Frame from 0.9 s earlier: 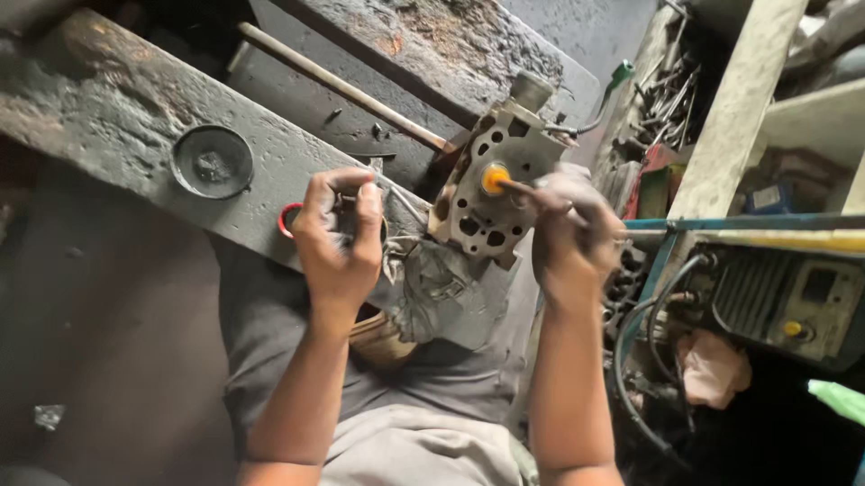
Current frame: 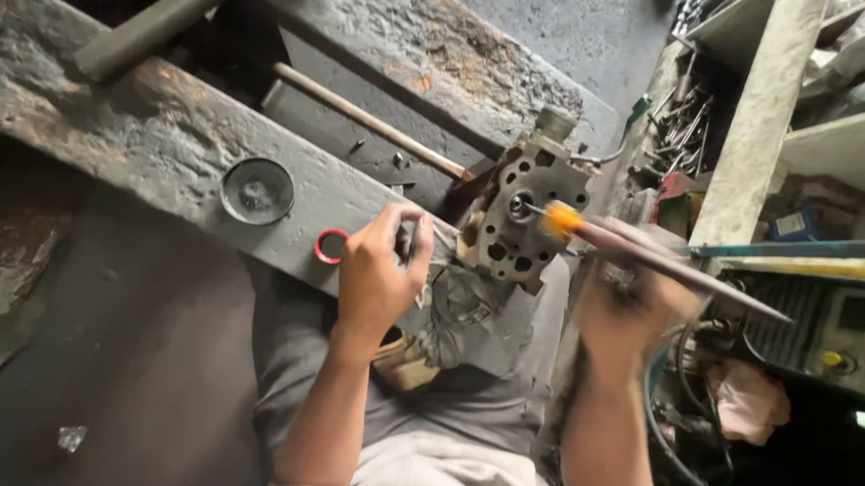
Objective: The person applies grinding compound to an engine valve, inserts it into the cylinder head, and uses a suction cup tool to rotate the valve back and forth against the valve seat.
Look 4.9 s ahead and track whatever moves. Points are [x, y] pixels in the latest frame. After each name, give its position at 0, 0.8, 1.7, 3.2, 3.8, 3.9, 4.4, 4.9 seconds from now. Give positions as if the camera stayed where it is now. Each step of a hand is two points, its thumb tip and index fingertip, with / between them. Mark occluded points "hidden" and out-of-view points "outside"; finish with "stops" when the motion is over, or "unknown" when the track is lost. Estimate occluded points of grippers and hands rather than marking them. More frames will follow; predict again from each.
wooden lapping stick with orange suction cup: [655, 261] [659, 318] [565, 277] [631, 242] [605, 218] [615, 211] [551, 225] [546, 216]
steel engine valve: [541, 213] [548, 304] [427, 265] [531, 210] [521, 205] [524, 202] [507, 204] [503, 199]
left hand: [430, 219]/[421, 220] [538, 333]/[534, 291] [275, 204]/[267, 201] [281, 189]/[278, 184] [280, 189]/[279, 185] [282, 190]/[279, 185] [288, 191]/[286, 184] [324, 199]/[321, 197]
right hand: [610, 247]/[611, 232] [667, 314]/[637, 309] [483, 270]/[483, 259] [561, 216]/[566, 213] [543, 212]/[548, 201] [547, 210]/[554, 201] [542, 238]/[567, 212] [575, 242]/[573, 235]

